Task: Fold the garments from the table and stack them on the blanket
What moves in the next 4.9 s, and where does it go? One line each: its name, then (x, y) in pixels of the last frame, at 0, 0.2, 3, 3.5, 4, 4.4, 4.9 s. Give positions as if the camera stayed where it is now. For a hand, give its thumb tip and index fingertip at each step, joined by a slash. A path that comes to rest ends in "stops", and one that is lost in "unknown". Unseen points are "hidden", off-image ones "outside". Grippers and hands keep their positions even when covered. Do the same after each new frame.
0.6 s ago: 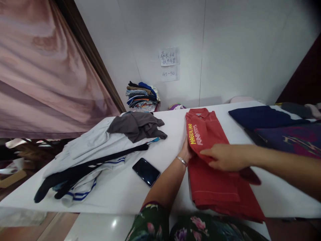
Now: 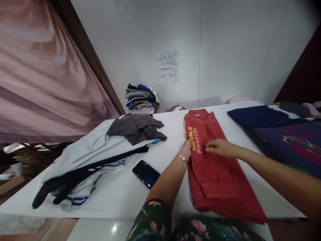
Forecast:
red long-sleeved polo shirt: (212, 154) (212, 153) (208, 148) stops
right hand: (208, 150)/(207, 151) (215, 128)/(215, 131) (215, 134)/(213, 133) stops

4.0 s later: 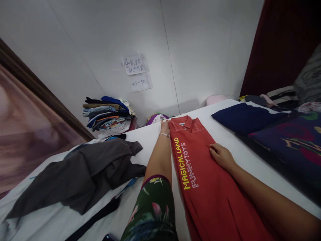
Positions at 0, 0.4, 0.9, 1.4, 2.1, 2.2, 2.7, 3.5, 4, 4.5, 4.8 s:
red long-sleeved polo shirt: (205, 169) (205, 169) (205, 170) (203, 173) (215, 187) (216, 188) (208, 229) (179, 218) (177, 204) (176, 192) (200, 177)
right hand: (210, 149)/(207, 147) (211, 149)/(208, 147) (211, 149)/(208, 147) (210, 149)/(208, 146) (240, 185)/(237, 166) (248, 196)/(244, 173) outside/(235, 219) unknown

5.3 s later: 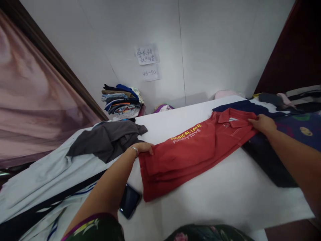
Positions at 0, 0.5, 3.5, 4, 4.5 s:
left hand: (153, 156)/(158, 152) (166, 154)/(164, 145) (167, 158)/(165, 149) stops
right hand: (247, 119)/(254, 120) (217, 123)/(216, 115) unknown

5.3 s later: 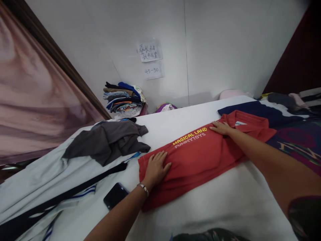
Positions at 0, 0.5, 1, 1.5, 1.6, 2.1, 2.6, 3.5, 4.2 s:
red long-sleeved polo shirt: (198, 154) (200, 156) (201, 156) (199, 156) (195, 157) (186, 170) (187, 165) (183, 165) (181, 168)
left hand: (170, 163)/(168, 153) (165, 160)/(162, 151) (149, 169)/(142, 163) (148, 163)/(140, 151) (142, 162)/(134, 150) (127, 170)/(122, 159) (164, 194)/(165, 185) (158, 189)/(161, 187) (152, 192)/(159, 191)
right hand: (209, 127)/(210, 123) (206, 148)/(204, 142) (258, 172)/(249, 168) (236, 153)/(236, 154) (231, 158)/(233, 158) (241, 196)/(236, 188) (254, 179)/(248, 174) (259, 179)/(250, 173) (264, 181)/(252, 171)

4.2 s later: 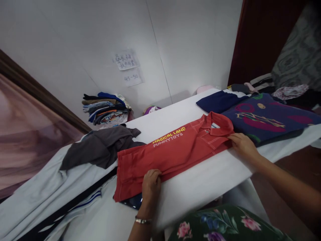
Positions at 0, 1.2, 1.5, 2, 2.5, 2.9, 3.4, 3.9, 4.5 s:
red long-sleeved polo shirt: (176, 151) (180, 151) (180, 151) (179, 152) (178, 152) (177, 152) (178, 152) (177, 151) (184, 149)
left hand: (156, 176)/(162, 173) (157, 142)/(156, 142) (157, 144)/(155, 140) (156, 144)/(156, 142) (156, 143)/(155, 141) stops
right hand: (232, 142)/(224, 139) (193, 138)/(190, 137) (191, 126)/(187, 124) (191, 124)/(193, 126) (200, 120)/(199, 121) (202, 118)/(204, 118) (197, 119)/(196, 117) (200, 124)/(202, 120) (185, 145)/(183, 138)

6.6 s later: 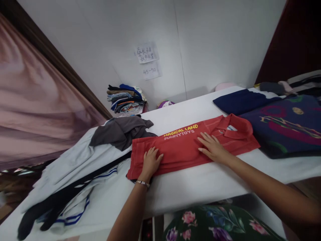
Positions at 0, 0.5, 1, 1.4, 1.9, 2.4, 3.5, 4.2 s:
left hand: (161, 154)/(158, 149) (138, 157)/(134, 158) unknown
right hand: (199, 149)/(197, 139) (187, 153)/(185, 144) (188, 152)/(186, 144) (186, 157)/(182, 148) (188, 155)/(185, 146) (189, 155)/(186, 147) (188, 168)/(182, 158) (187, 169)/(181, 159)

